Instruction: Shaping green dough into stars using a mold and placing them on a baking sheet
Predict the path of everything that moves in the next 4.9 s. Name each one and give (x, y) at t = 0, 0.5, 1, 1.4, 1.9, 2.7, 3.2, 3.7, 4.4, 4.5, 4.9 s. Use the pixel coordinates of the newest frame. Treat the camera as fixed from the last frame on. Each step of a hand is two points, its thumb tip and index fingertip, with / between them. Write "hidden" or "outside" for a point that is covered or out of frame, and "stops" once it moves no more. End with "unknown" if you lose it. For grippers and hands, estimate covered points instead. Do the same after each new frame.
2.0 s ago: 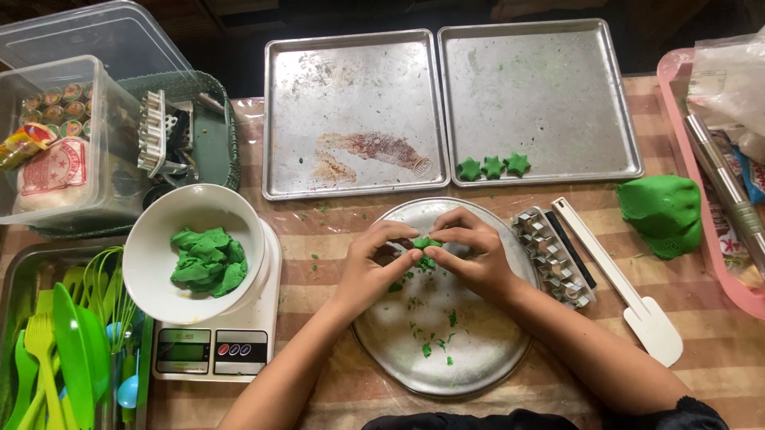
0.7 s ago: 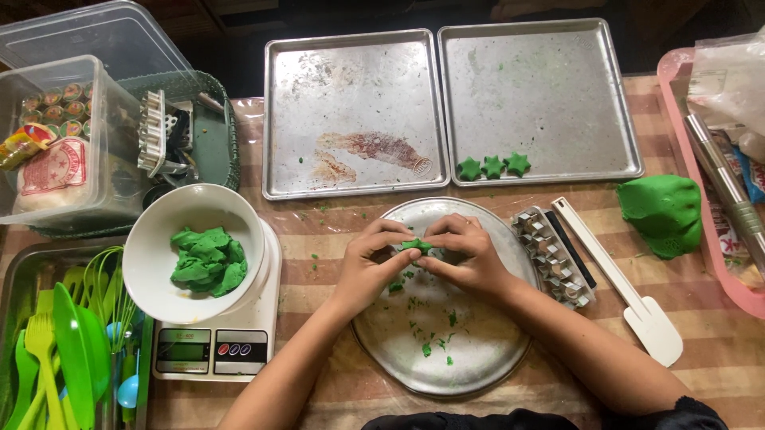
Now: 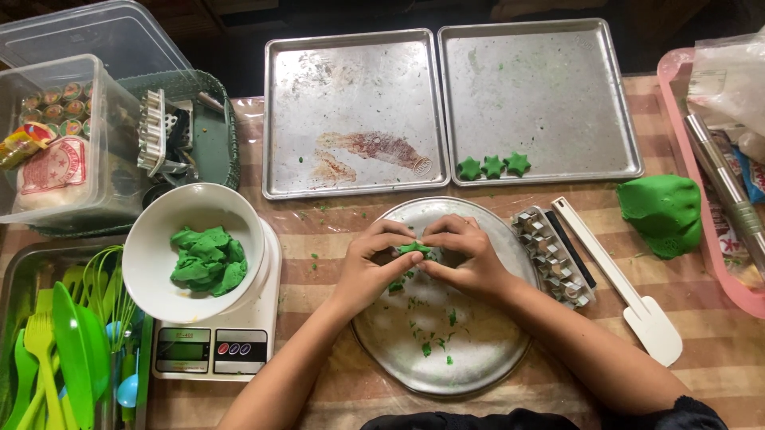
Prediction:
right hand: (419, 263)/(416, 245) (420, 261)/(418, 252) (420, 258)/(419, 252) (419, 261)/(419, 246) (420, 258)/(418, 245) (427, 249)/(425, 239) (426, 252)/(425, 233) (422, 259)/(426, 243) stops

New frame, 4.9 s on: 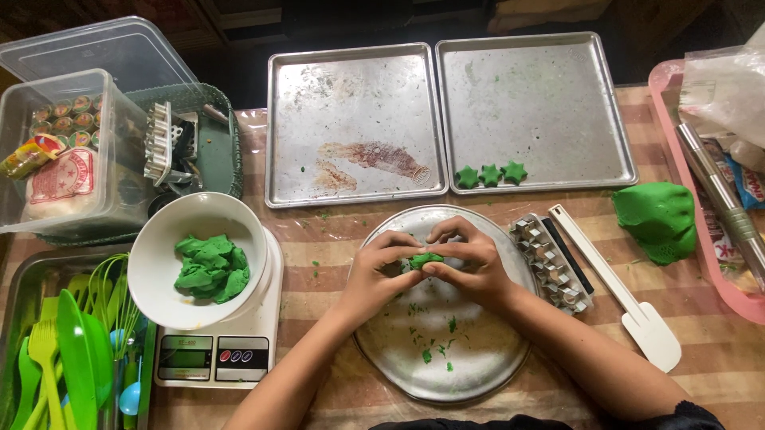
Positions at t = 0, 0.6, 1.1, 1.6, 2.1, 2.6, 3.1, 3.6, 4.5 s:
green dough star: (426, 259) (423, 254) (422, 252) (423, 254) (425, 247) (421, 249) (416, 250) (442, 236) (551, 173)
small metal star cutter: hidden hidden hidden hidden hidden hidden hidden (380, 246) (395, 235)
left hand: (427, 270)/(428, 251) (425, 265)/(424, 253) (425, 262)/(422, 249) (422, 260)/(419, 249) (419, 256)/(417, 247) (415, 253)/(413, 240) (416, 256)/(413, 241) (402, 247)/(387, 211) (416, 235)/(410, 210)
right hand: (422, 266)/(422, 251) (422, 262)/(420, 249) (427, 258)/(427, 244) (423, 261)/(423, 248) (424, 255)/(423, 238) (421, 258)/(423, 243) (419, 262)/(419, 246) (437, 250)/(436, 234) (553, 180)/(562, 164)

